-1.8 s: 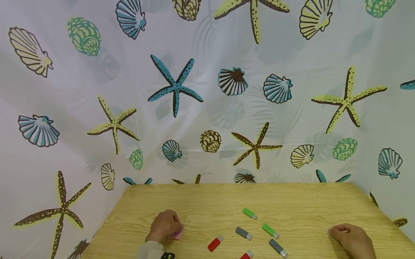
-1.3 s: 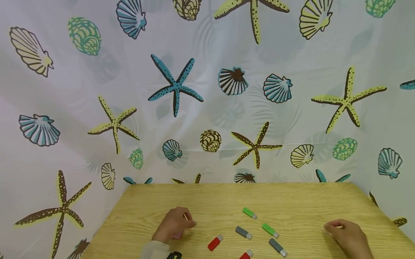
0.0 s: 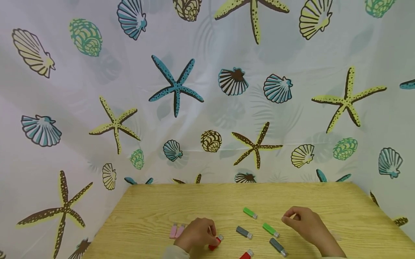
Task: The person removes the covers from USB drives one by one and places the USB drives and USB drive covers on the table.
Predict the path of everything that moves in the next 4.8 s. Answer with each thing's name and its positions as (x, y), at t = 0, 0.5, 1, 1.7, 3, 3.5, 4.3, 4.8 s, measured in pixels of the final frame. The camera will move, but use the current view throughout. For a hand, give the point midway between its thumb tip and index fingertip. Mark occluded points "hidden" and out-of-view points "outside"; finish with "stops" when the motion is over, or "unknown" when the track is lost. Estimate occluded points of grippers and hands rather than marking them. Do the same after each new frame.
red USB drive: (215, 243) (216, 243) (220, 241) (228, 238) (236, 240) (236, 237) (235, 234) hidden
clear plastic USB cap: (220, 237) (221, 238) (224, 239) (235, 236) (244, 237) (245, 236) hidden hidden
left hand: (217, 234) (220, 236) (221, 237) (232, 234) (242, 235) (245, 233) stops
right hand: (279, 214) (267, 219) (261, 223) (251, 225) (246, 233) stops

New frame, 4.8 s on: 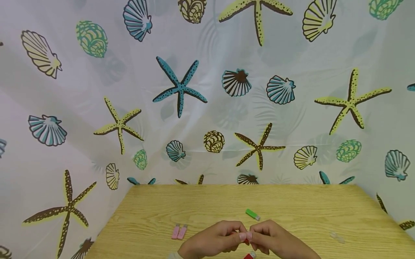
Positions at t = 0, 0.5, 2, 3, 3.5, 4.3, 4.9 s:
red USB drive: hidden hidden (240, 237) (232, 237) (223, 230) (205, 227) (197, 229)
clear plastic USB cap: hidden hidden hidden (254, 231) (265, 222) (285, 216) (296, 216)
left hand: (245, 232) (246, 236) (244, 230) (237, 225) (227, 220) (210, 217) (201, 219)
right hand: (252, 234) (254, 234) (247, 228) (251, 223) (262, 215) (281, 208) (292, 210)

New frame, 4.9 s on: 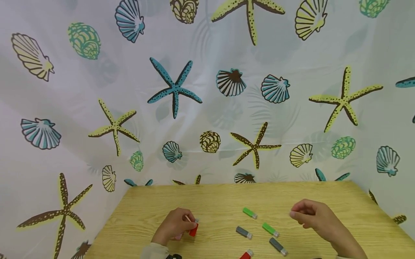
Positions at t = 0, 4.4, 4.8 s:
left hand: (198, 219) (204, 223) (215, 229)

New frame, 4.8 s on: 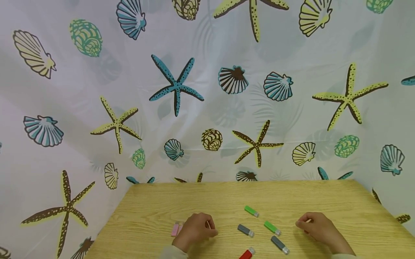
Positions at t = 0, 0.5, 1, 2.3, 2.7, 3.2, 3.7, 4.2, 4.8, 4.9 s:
red USB drive: (246, 255) (246, 255) (248, 254) (247, 249) (245, 243) (243, 240) (244, 234) hidden hidden hidden
clear plastic USB cap: (252, 250) (252, 250) (253, 251) (252, 246) (252, 240) (250, 237) (251, 232) hidden hidden hidden
left hand: (217, 227) (230, 238) (244, 245) (248, 244) (247, 239) (248, 234) (246, 224) (248, 226) stops
right hand: (294, 219) (276, 222) (266, 228) (258, 236) (254, 234) (254, 234) (251, 228) stops

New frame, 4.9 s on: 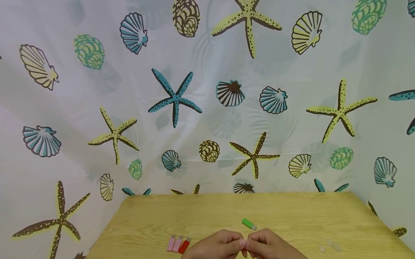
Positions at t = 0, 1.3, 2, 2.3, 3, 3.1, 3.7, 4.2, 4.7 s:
clear plastic USB cap: hidden hidden hidden hidden hidden hidden hidden (252, 241) (254, 232)
right hand: (247, 240) (246, 242) (246, 243) (246, 243) (247, 245) (247, 245) (247, 246) (256, 237) (255, 229)

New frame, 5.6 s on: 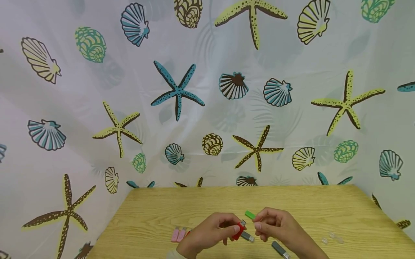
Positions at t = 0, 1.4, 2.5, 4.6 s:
red USB drive: (239, 230) (220, 231) (203, 232) (196, 237)
clear plastic USB cap: (255, 224) (274, 216) (296, 218) (324, 244)
left hand: (241, 222) (223, 221) (207, 224) (200, 228)
right hand: (255, 218) (272, 211) (291, 213) (320, 239)

